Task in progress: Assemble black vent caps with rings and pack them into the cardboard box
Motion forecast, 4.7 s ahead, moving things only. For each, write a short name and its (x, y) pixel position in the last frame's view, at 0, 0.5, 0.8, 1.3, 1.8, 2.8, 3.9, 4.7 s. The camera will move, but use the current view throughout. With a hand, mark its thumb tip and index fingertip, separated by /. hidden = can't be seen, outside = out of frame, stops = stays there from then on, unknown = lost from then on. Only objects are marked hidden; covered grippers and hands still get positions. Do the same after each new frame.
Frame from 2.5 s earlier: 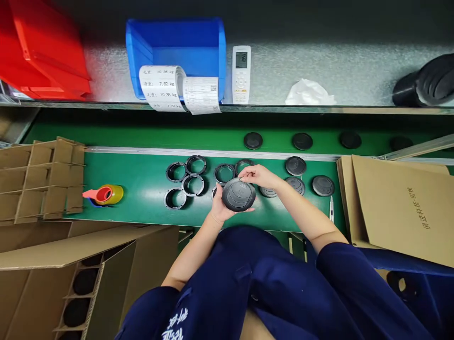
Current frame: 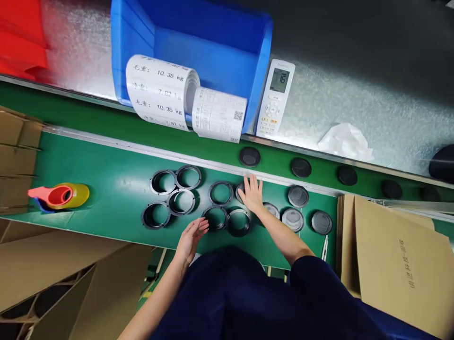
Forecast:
black vent cap: (249, 157) (227, 182) (239, 249) (237, 258) (237, 269) (219, 199) (222, 191) (222, 191)
black vent cap: (301, 167) (301, 167) (301, 167) (301, 167) (301, 167) (301, 167) (289, 161) (244, 248)
left hand: (200, 221)/(204, 219) (203, 199)/(216, 201) (222, 218)/(239, 227) (212, 240)/(238, 240) (203, 255)/(239, 249) (212, 232)/(215, 220) (208, 235)/(207, 227) (216, 237)/(245, 225)
right hand: (241, 185)/(247, 173) (237, 180)/(242, 179) (237, 242)/(236, 237) (255, 259)/(246, 250) (263, 257)/(242, 251) (212, 216)/(220, 189) (289, 166)/(291, 166) (257, 248)/(245, 237)

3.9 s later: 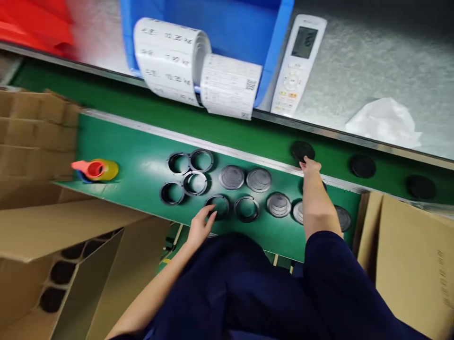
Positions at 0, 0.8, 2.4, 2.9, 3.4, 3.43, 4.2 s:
black vent cap: (303, 151) (248, 234) (244, 213) stops
black vent cap: (362, 166) (362, 166) (362, 166) (362, 166) (337, 158) (333, 158) (284, 267)
left hand: (214, 217)/(214, 210) (220, 219)/(250, 211) (206, 231)/(219, 230) (204, 229)/(210, 227) (219, 228)/(215, 225) (226, 227)/(221, 223) (245, 214)/(273, 221)
right hand: (303, 157)/(305, 157) (260, 233)/(249, 223) (234, 216)/(242, 195) (325, 175)/(327, 173) (330, 163)/(330, 164) (323, 165)/(324, 166) (286, 243)/(272, 229)

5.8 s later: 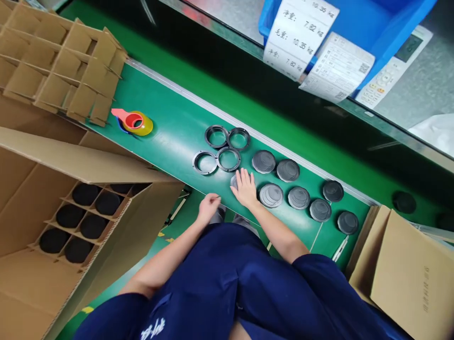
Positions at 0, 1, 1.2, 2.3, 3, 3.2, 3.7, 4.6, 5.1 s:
black vent cap: (264, 161) (148, 201) (61, 231) (134, 217) (124, 220) stops
black vent cap: (271, 195) (271, 195) (271, 195) (271, 195) (271, 195) (271, 195) (254, 207) (93, 278) (84, 277)
black vent cap: (239, 182) outside outside (119, 238) (109, 244) stops
cardboard box with dividers: (78, 222) (78, 222) (78, 222) (78, 222) (51, 240) (88, 227) (39, 245) (24, 270) outside
left hand: (223, 200)/(222, 198) (114, 312)/outside (43, 274)/outside (136, 240)/(127, 229) (127, 253)/(119, 261) (118, 260)/(110, 267) (132, 258)/(119, 254) (139, 260)/(142, 248) (116, 268)/(124, 253)

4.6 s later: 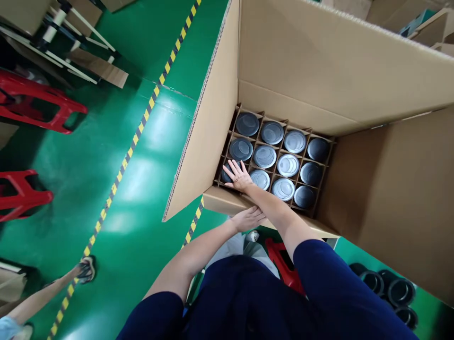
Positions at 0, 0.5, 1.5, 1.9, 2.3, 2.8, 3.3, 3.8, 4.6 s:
black flanged ring: (403, 314) (403, 314) (403, 314) (403, 314) (403, 314) (403, 314) (414, 309) outside outside
black flanged ring: (378, 307) (378, 307) (378, 307) (378, 307) (378, 307) (378, 307) (371, 279) (363, 305) (358, 304)
cardboard box with dividers: (273, 156) (290, 158) (294, 156) (310, 168) (352, 226) (335, 232) stops
left hand: (260, 223)/(267, 218) (262, 216)/(269, 211) (256, 215)/(266, 209) (261, 219)/(268, 208) (289, 234)/(283, 202) (373, 335)/(385, 320) (383, 313)/(391, 300) (361, 338)/(373, 329) outside
right hand: (226, 186)/(224, 167) (254, 186)/(261, 171) (275, 205)/(278, 194) (292, 221)/(285, 217) (300, 281)/(312, 266) outside outside outside outside

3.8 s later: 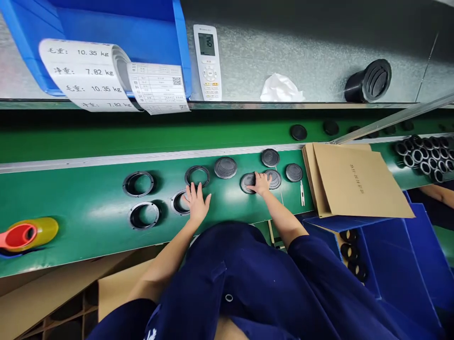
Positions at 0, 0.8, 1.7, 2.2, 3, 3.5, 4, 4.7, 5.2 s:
black vent cap: (250, 183) (238, 200) (227, 221) (198, 181) stops
black vent cap: (298, 132) (298, 132) (298, 132) (298, 132) (298, 132) (268, 157) (189, 222) (187, 250) (190, 253)
left hand: (209, 195)/(199, 185) (219, 198)/(235, 192) (211, 218)/(227, 211) (182, 224)/(193, 217) (191, 229)/(194, 226) (217, 228)/(217, 231) (191, 222)/(203, 211) (147, 256)/(183, 233) (169, 246)/(195, 237)
right hand: (250, 187)/(256, 173) (249, 198)/(240, 192) (237, 236)/(223, 216) (200, 196)/(194, 172) unknown

